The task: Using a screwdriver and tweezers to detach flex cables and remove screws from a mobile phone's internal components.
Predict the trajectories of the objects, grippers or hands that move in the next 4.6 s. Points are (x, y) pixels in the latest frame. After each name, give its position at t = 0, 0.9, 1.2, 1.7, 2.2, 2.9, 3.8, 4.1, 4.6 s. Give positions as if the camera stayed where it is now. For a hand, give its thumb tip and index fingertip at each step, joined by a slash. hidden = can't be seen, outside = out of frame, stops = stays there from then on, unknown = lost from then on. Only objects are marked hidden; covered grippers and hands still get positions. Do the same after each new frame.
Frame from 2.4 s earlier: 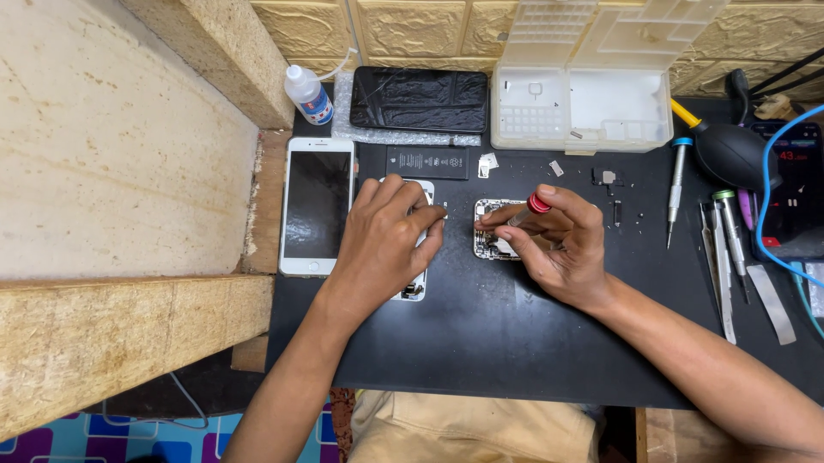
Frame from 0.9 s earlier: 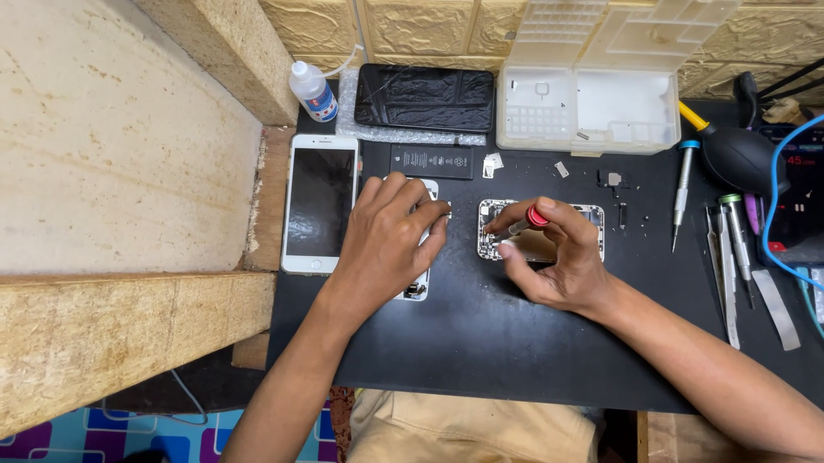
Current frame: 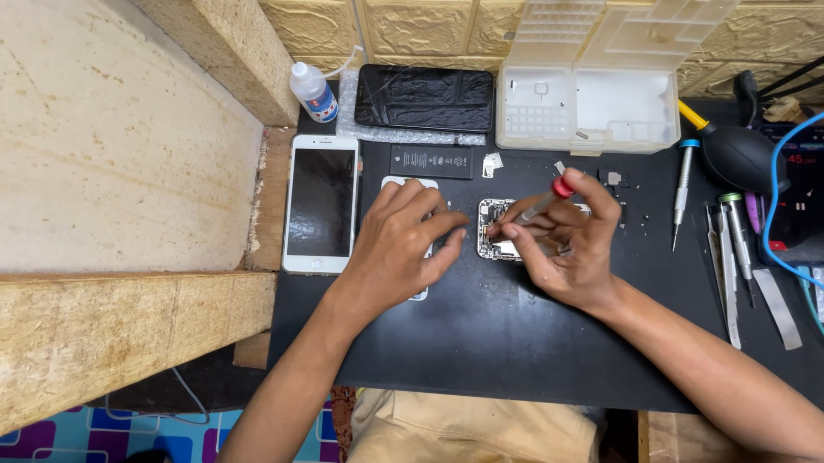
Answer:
red-capped precision screwdriver: (532, 211) (547, 202) (545, 204) (546, 204) (567, 183) (612, 150) (564, 202) (555, 217) (553, 218)
left hand: (462, 228)/(465, 223) (442, 209)/(441, 210) (440, 209)/(441, 210) (438, 209)/(442, 206) (479, 254)/(474, 237) (495, 264)/(490, 239) stops
right hand: (508, 230)/(567, 168) (520, 221)/(599, 155) (518, 224)/(593, 159) (519, 223)/(596, 157) (545, 198)/(618, 126) (590, 159)/(677, 84) (557, 224)/(559, 207) (553, 220)/(567, 217) (546, 227)/(568, 217)

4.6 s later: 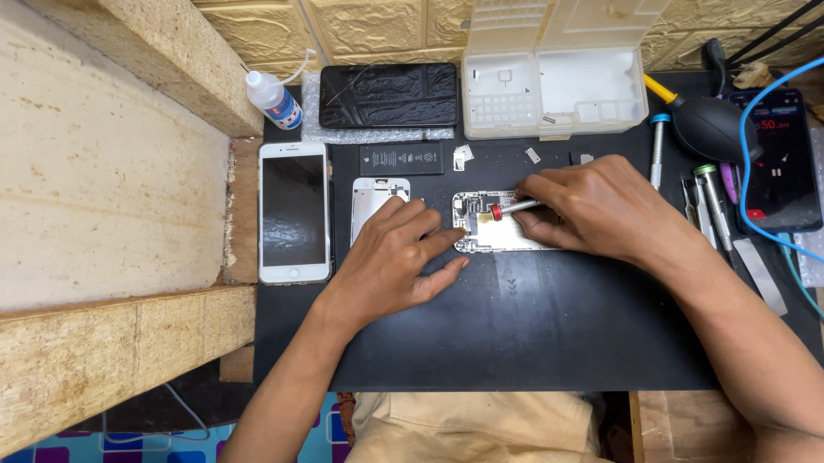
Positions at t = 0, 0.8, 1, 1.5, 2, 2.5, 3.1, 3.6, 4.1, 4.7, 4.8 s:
red-capped precision screwdriver: (525, 206) (533, 199) (534, 198) (536, 194) (539, 191) (544, 187) (590, 155) (614, 140) (613, 139) (558, 175) (556, 177)
silver phone rear housing: (512, 223) (512, 223) (512, 223) (512, 223) (512, 223) (512, 223) (512, 223) (517, 220) (517, 230) (512, 270) (512, 270)
L-shaped phone logic board: (497, 201) (497, 201) (497, 201) (500, 204) (503, 204) (507, 203) (531, 176) (547, 162) (547, 161) (513, 195) (511, 195)
left hand: (467, 258)/(463, 235) (468, 261)/(465, 234) (468, 260)/(461, 236) (470, 263)/(468, 238) (471, 265)/(470, 236) (473, 264)/(475, 225) (456, 237)/(444, 208) (481, 251)/(479, 210) (485, 266)/(474, 226) (479, 307)/(462, 261) (480, 308)/(463, 263)
right hand: (519, 215)/(541, 203) (523, 215)/(523, 188) (524, 215)/(524, 188) (524, 214)/(524, 188) (527, 213)/(524, 188) (530, 215)/(524, 187) (562, 188)/(564, 161) (579, 174)/(591, 153) (579, 172)/(591, 151) (540, 207)/(541, 184) (539, 206)/(539, 183)

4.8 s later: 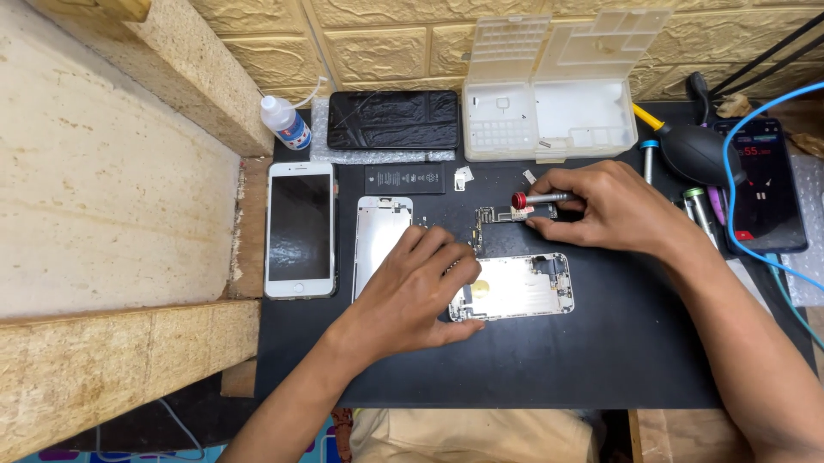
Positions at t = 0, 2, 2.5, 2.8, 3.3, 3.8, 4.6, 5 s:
red-capped precision screwdriver: (552, 198) (609, 165) (602, 162) (572, 162) (586, 181) (626, 190) (665, 200) (652, 204)
L-shaped phone logic board: (510, 215) (505, 199) stops
right hand: (536, 226)/(536, 204) (569, 192)/(568, 172) (569, 180)/(570, 170) (576, 169)/(554, 176) (574, 192)/(570, 170) (625, 199)/(617, 178) (665, 206)/(669, 182) (650, 203)/(680, 197)

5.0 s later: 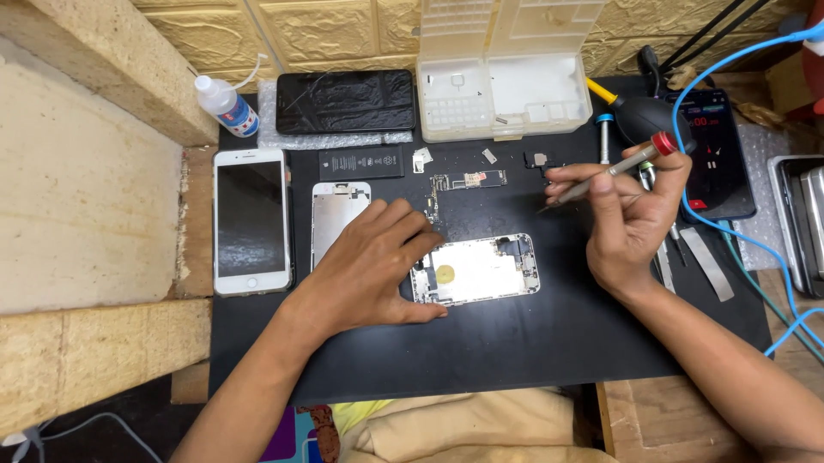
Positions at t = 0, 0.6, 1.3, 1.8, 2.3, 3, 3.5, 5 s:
red-capped precision screwdriver: (605, 175) (581, 228) (571, 238) (570, 238) (563, 247) (563, 242) stops
right hand: (603, 174)/(631, 167) (557, 238)/(623, 205) (548, 251)/(609, 222) (553, 248)/(608, 224) (544, 252)/(599, 242) (558, 252)/(601, 226) (542, 255)/(601, 227) (550, 247)/(605, 206)

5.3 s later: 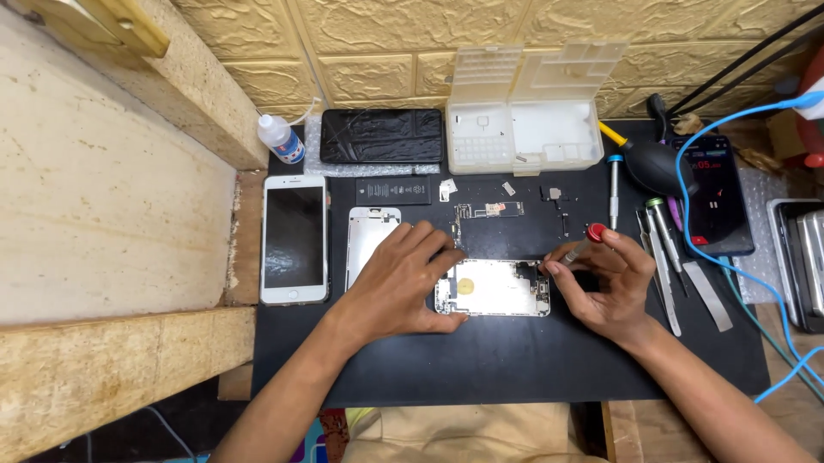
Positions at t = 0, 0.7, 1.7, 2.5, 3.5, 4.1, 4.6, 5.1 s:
red-capped precision screwdriver: (574, 253) (576, 263) (577, 270) (581, 266) (577, 244) (576, 251) (583, 248) (603, 270)
right hand: (555, 266)/(605, 229) (556, 271)/(609, 244) (563, 276)/(614, 244) (557, 272)/(613, 254) (553, 243)/(565, 237) (549, 246)/(561, 240) (552, 243)/(567, 244) (565, 274)/(660, 250)

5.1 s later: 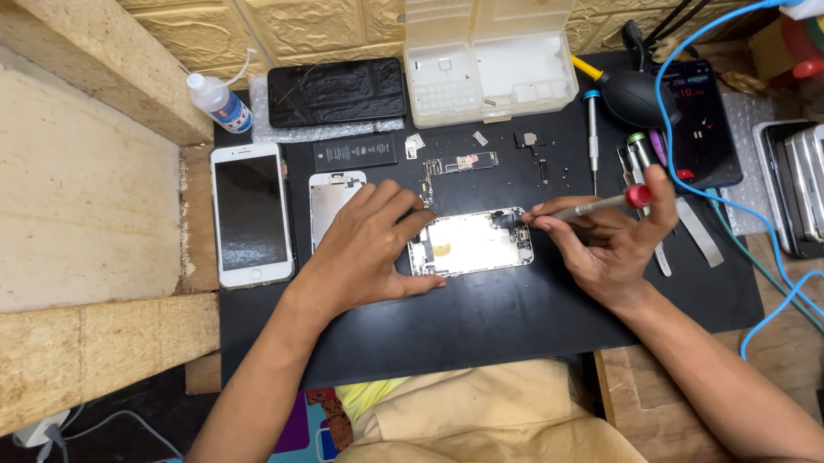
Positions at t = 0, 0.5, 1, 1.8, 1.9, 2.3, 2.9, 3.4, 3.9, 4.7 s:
red-capped precision screwdriver: (582, 210) (560, 224) (554, 224) (559, 223) (556, 225) (560, 221) (556, 220) (554, 221) (569, 188) (535, 173)
right hand: (543, 222)/(642, 176) (538, 235)/(602, 189) (530, 235)/(583, 188) (541, 239)/(596, 191) (543, 238)/(594, 196) (544, 235)/(594, 194) (537, 237)/(589, 201) (527, 239)/(587, 195) (546, 203)/(612, 151) (520, 185)/(567, 133)

